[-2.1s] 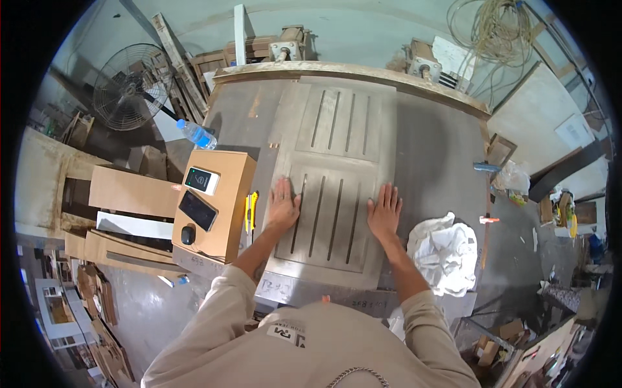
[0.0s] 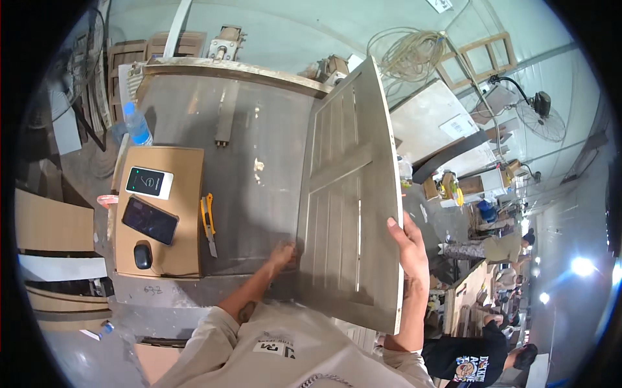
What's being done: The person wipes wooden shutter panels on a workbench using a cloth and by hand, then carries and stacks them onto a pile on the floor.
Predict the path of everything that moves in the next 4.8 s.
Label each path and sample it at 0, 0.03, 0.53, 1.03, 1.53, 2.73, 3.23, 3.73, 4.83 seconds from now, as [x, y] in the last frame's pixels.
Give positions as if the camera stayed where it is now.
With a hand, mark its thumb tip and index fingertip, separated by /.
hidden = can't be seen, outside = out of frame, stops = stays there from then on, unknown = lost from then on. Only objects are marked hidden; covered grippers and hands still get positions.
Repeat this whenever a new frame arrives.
grey slotted wooden shutter panel: [342, 179] [342, 178] [343, 171] [395, 188] [438, 385] outside outside hidden hidden
grey slotted wooden shutter panel: hidden hidden [350, 352] [350, 352] [350, 352] [350, 352] [350, 352] [363, 322] [390, 310]
left hand: [292, 242]/[294, 249] [293, 243]/[295, 250] [296, 233]/[297, 244] [303, 212]/[298, 225] [394, 302]/[389, 290] [251, 374]/[246, 368] [289, 301]/[281, 301] [312, 299]/[301, 297] [362, 303]/[359, 300]
right hand: [391, 221]/[390, 204] [391, 220]/[390, 205] [391, 210]/[389, 203] [431, 273]/[434, 253] outside outside [292, 357]/[286, 357] [332, 364]/[334, 368] [393, 352]/[388, 352]

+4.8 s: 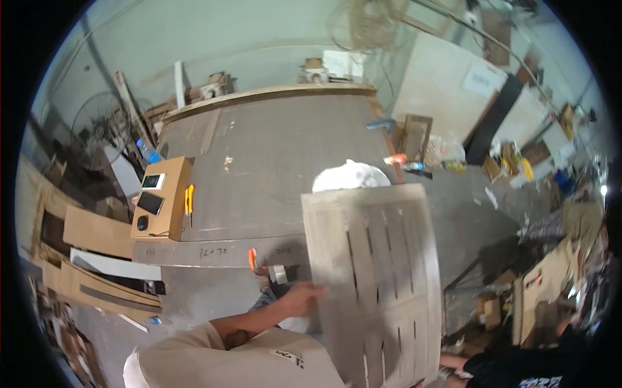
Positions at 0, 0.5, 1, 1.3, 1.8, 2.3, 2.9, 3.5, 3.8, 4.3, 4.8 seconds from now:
grey slotted wooden shutter panel: [379, 306] [265, 170] [235, 146] [234, 148] [240, 151] [241, 149] [247, 151] stops
left hand: [325, 288]/[330, 286] [235, 172]/[243, 172] [228, 187]/[217, 177] [222, 193]/[217, 182] [222, 196]/[218, 186] [223, 162]/[212, 154] [224, 142]/[213, 140] stops
right hand: [415, 374]/[413, 373] [361, 256]/[361, 256] [286, 244]/[293, 246] [291, 227]/[306, 221] [297, 220]/[311, 202] [292, 180]/[306, 167] [290, 152]/[303, 141] stops

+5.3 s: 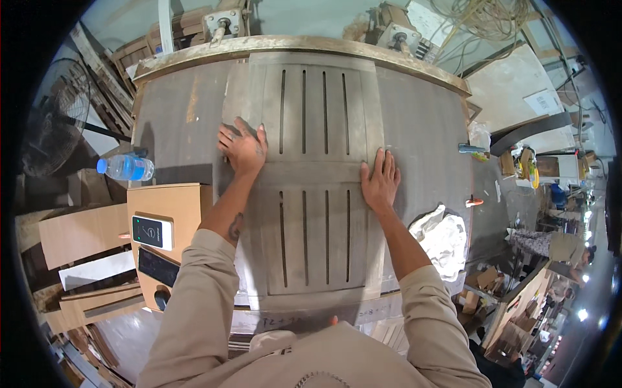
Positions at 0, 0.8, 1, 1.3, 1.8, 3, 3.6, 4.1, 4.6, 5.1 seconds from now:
grey slotted wooden shutter panel: [314, 172] [314, 172] [314, 172] [314, 172] [322, 177] [377, 279] [394, 239] [390, 222] [448, 249] [401, 276]
left hand: [260, 130]/[236, 120] [240, 206]/[231, 198] [260, 280]/[247, 267] [248, 281]/[236, 272] [245, 275]/[249, 288] outside [313, 280]/[313, 278] [317, 264]/[317, 281] [323, 273]/[329, 275] [363, 297]/[363, 299]

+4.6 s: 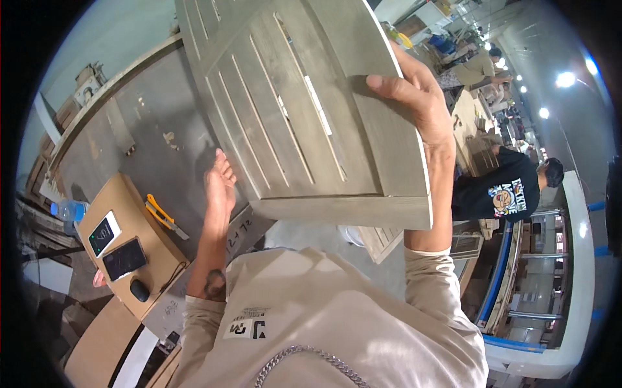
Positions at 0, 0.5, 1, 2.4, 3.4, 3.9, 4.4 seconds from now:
grey slotted wooden shutter panel: [267, 58] [239, 83] [248, 91] [267, 95] stops
left hand: [219, 151]/[229, 156] [282, 167]/[290, 175] [312, 156]/[304, 166] [384, 157]/[382, 152] [349, 150]/[341, 150] [386, 150]/[378, 143] [386, 152]/[382, 146]
right hand: [375, 80]/[355, 44] [339, 77]/[306, 53] [334, 102]/[304, 76] [338, 87]/[317, 71] stops

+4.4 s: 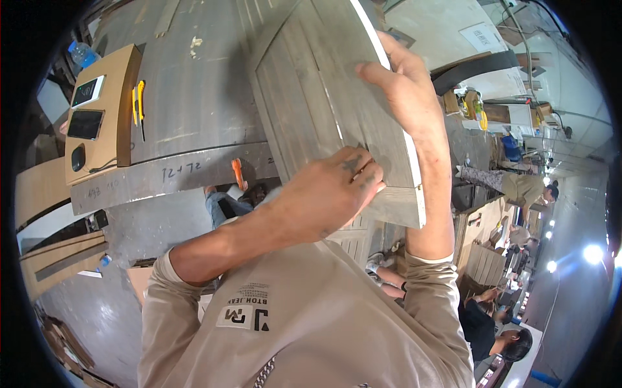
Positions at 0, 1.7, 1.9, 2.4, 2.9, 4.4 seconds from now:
grey slotted wooden shutter panel: [296, 48] [313, 59] [359, 69] [387, 370] [215, 348] [212, 342]
left hand: [371, 191]/[370, 179] [275, 106]/[281, 124] [285, 102]/[294, 118] [355, 264]/[366, 256] [240, 323]/[233, 304] [229, 183]/[222, 182]
right hand: [362, 68]/[350, 40] [373, 114]/[394, 113] [421, 217]/[447, 206] outside [166, 335]/[160, 322] [201, 275]/[198, 277]

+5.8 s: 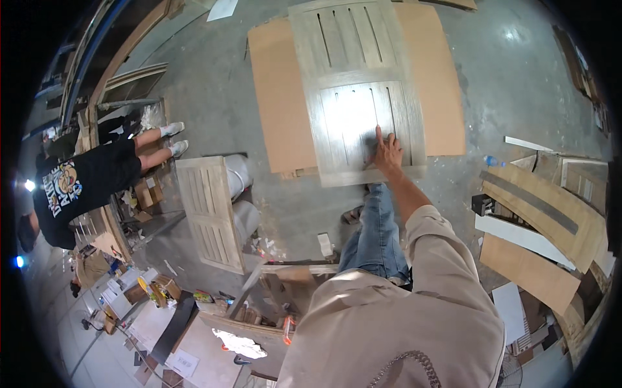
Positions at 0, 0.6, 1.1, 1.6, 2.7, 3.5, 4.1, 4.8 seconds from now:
grey slotted wooden shutter panel: [358, 80] [349, 80] [341, 98] [341, 98] hidden hidden hidden hidden
grey slotted wooden shutter panel: [208, 216] [208, 216] [208, 216] [198, 232] [168, 280] [295, 373] [322, 383] [323, 377]
left hand: [302, 307]/[310, 310] [312, 308]/[319, 309] [301, 302]/[309, 299] [311, 286]/[319, 284] [188, 244]/[197, 236] [326, 369]/[325, 362] [338, 350]/[344, 356] [340, 341]/[341, 351]
right hand: [372, 157]/[380, 128] [380, 152]/[382, 135] [330, 197]/[338, 194] [228, 156]/[227, 144] [186, 159]/[196, 151] [228, 329]/[230, 323] [279, 331]/[276, 324] [279, 334]/[271, 340]

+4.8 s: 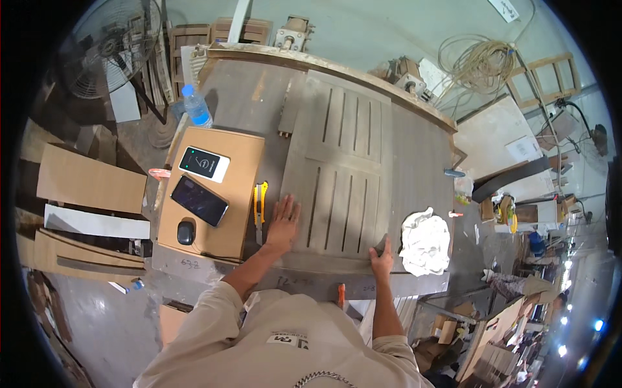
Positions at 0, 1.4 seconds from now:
left hand: [293, 226]/[297, 204] [304, 133]/[287, 119]
right hand: [371, 250]/[388, 237] [378, 159]/[384, 148]

